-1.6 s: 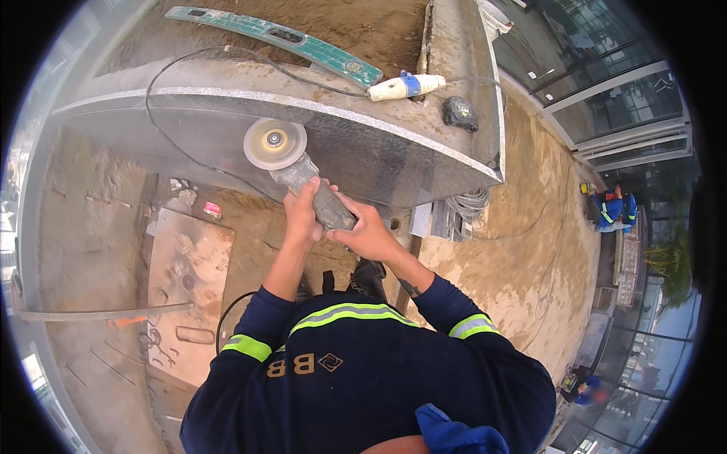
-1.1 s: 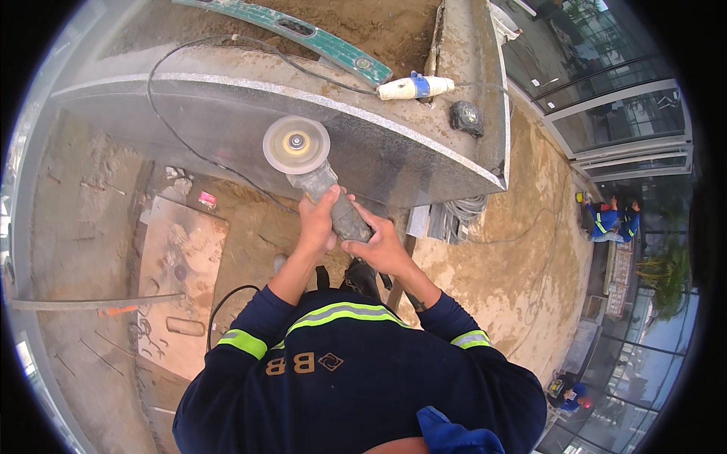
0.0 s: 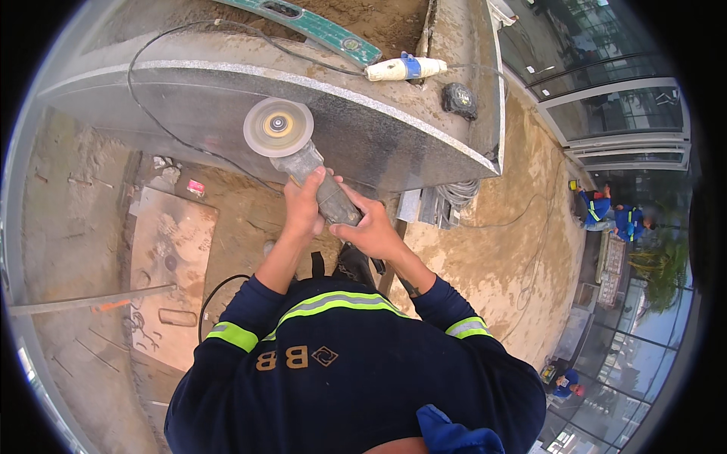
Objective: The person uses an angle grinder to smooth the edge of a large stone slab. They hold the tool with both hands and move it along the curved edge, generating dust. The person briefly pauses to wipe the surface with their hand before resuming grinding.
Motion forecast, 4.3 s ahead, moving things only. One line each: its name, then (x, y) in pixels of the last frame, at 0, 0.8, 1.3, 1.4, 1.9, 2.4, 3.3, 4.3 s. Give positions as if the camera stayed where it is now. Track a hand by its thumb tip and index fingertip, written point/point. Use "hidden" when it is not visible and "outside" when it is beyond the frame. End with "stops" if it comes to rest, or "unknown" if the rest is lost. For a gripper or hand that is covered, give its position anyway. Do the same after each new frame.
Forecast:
gray angle grinder: (307, 168) (300, 164) (307, 166) (315, 171) (317, 172) (299, 155) (319, 174) (316, 173)
left hand: (319, 169)/(321, 165) (313, 165)/(315, 164) (318, 165)/(318, 162) (328, 173)/(326, 168) (330, 174)/(328, 169) (313, 155)/(312, 153) (334, 178)/(333, 175) (331, 176)/(332, 173)
right hand: (333, 230)/(338, 178) (327, 227)/(333, 176) (332, 228)/(335, 177) (339, 235)/(342, 182) (340, 234)/(345, 183) (323, 217)/(329, 167) (341, 239)/(350, 187) (339, 238)/(349, 189)

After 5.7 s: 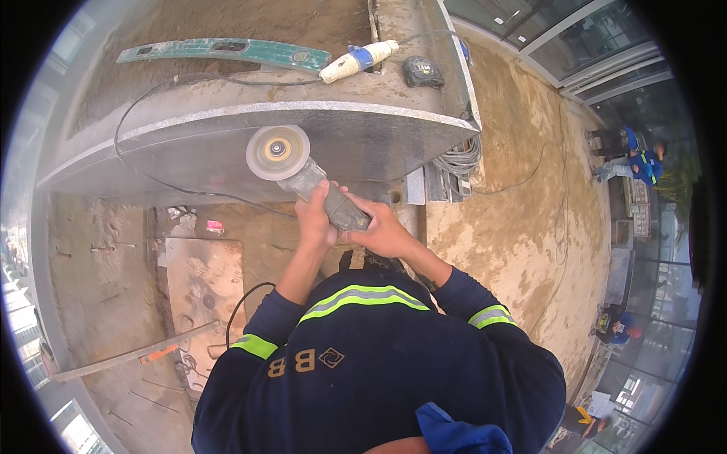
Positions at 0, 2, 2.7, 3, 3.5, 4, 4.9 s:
gray angle grinder: (309, 183) (312, 176) (336, 179) (332, 178) (316, 175) stops
left hand: (323, 183)/(324, 179) (322, 175)/(323, 173) (347, 175)/(345, 172) (346, 176)/(343, 173) (331, 172)/(329, 169) (336, 175)/(336, 173) (339, 173)/(335, 171)
right hand: (346, 237)/(341, 192) (349, 231)/(342, 185) (375, 226)/(363, 182) (373, 230)/(363, 185) (357, 226)/(348, 180) (362, 229)/(356, 186) (360, 228)/(354, 181)

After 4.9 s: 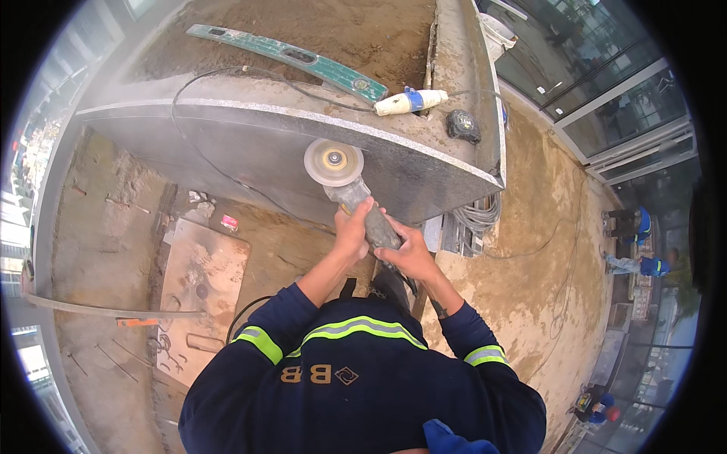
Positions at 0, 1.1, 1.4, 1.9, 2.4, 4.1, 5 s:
gray angle grinder: (353, 196) (364, 205) (354, 200) (349, 193) (375, 210) (371, 206) (379, 216)
left hand: (370, 199)/(366, 197) (375, 207)/(375, 207) (362, 200)/(361, 198) (356, 193)/(356, 191) (384, 220)/(388, 214) (382, 214)/(386, 211) (387, 224)/(392, 221)
right hand: (377, 254)/(381, 211) (384, 264)/(391, 221) (379, 257)/(382, 215) (372, 249)/(377, 208) (396, 267)/(399, 226) (393, 258)/(396, 218) (398, 271)/(402, 231)

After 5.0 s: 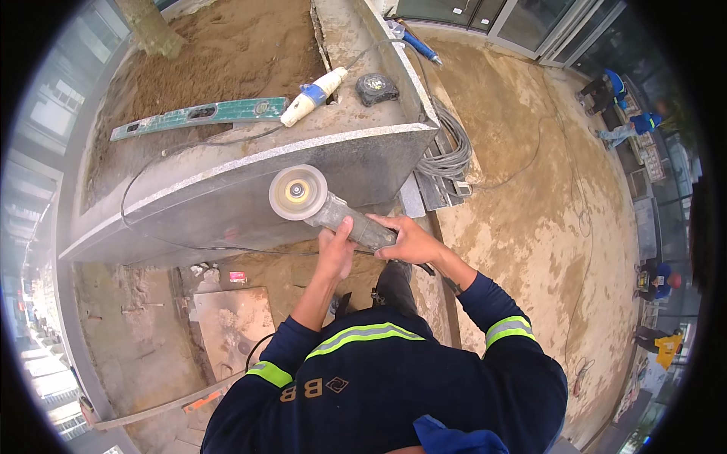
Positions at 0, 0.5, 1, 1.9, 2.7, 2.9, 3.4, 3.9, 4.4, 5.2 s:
gray angle grinder: (336, 213) (326, 209) (312, 203) (326, 205) (344, 206) (314, 221) (222, 306) (236, 300) (370, 196) (568, 55)
left hand: (346, 217)/(352, 211) (336, 211)/(344, 206) (319, 205)/(329, 201) (336, 207)/(343, 202) (353, 208)/(355, 201) (327, 222)/(328, 213) (224, 310)/(234, 293) (238, 309)/(250, 287) (363, 231)/(345, 209) (277, 207)/(263, 237)
right hand: (378, 255)/(366, 215) (370, 248)/(359, 209) (354, 240)/(340, 202) (370, 244)/(357, 208) (385, 244)/(370, 205) (363, 255)/(345, 218) (271, 335)/(247, 294) (287, 339)/(260, 289) (435, 235)/(383, 188) (587, 89)/(558, 67)

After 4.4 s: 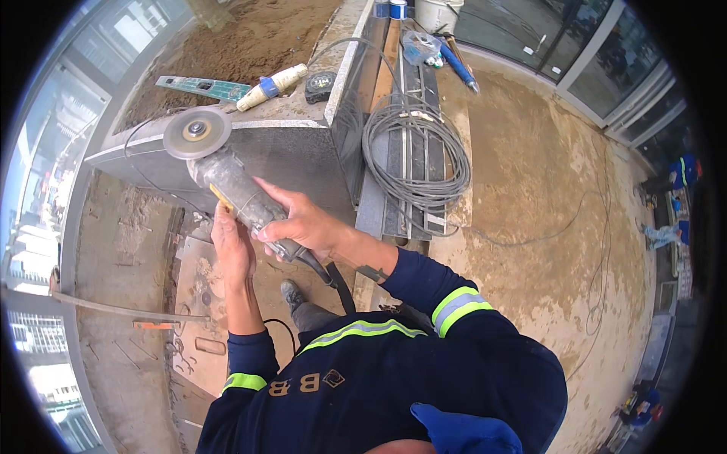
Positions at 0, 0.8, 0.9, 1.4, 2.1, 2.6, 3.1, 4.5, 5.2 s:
gray angle grinder: (233, 187) (545, 42) (566, 56) (598, 134) (595, 130) (600, 128) (608, 149) (600, 145) (353, 153)
black grinder power cord: (125, 148) (125, 148) (125, 148) (275, 46) (399, 68) outside (414, 44) (376, 44) (376, 44)
white and blue plug connector: (270, 87) (270, 87) (270, 87) (270, 87) (291, 104) (293, 96) (296, 88) (340, 27) (333, 30)
left hand: (218, 216)/(232, 195) (218, 183)/(210, 205) (186, 168)/(180, 184) outside (433, 86)/(411, 75) outside (460, 61)/(448, 58) (387, 22)/(371, 18) (363, 206)/(362, 184)
right hand: (261, 242)/(251, 183) (576, 98)/(532, 65) (591, 113)/(555, 82) (606, 165)/(588, 148) (606, 163)/(592, 144) (609, 166)/(593, 145) (613, 178)/(605, 161) (606, 173)/(600, 157) (420, 194)/(369, 151)

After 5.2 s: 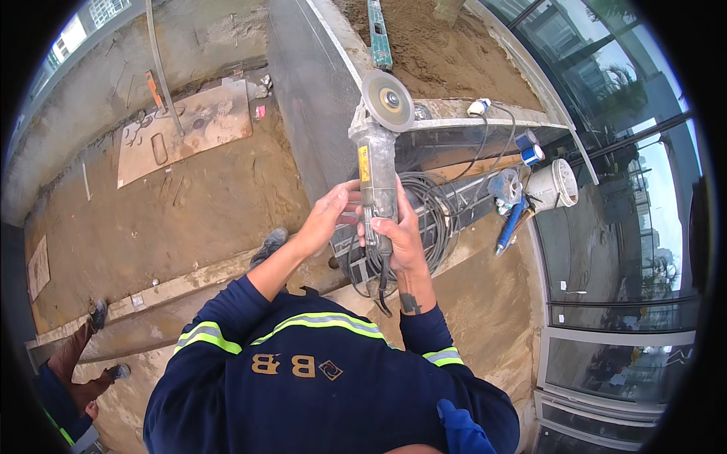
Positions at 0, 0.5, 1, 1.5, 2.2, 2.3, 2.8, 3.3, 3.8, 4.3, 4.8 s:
gray angle grinder: (377, 159) (307, 122) (314, 112) (318, 113) (319, 110) (319, 109) (318, 105) (320, 113) (322, 118) (320, 108) (317, 100)
left hand: (341, 189)/(359, 184) (310, 134)/(321, 137) (318, 117)/(326, 125) (322, 116)/(330, 125) (323, 113)/(330, 124) (323, 112)/(330, 123) (324, 106)/(330, 118) (326, 116)/(332, 124) (328, 122)/(333, 130) (325, 112)/(331, 122) (323, 103)/(329, 115)
right hand: (373, 222)/(386, 172) (306, 163)/(324, 131) (310, 145)/(331, 122) (314, 141)/(333, 120) (314, 141)/(335, 120) (315, 140)/(335, 119) (315, 135)/(335, 115) (317, 145)/(338, 124) (319, 149)/(339, 128) (315, 140)/(337, 120) (314, 130)/(334, 111)

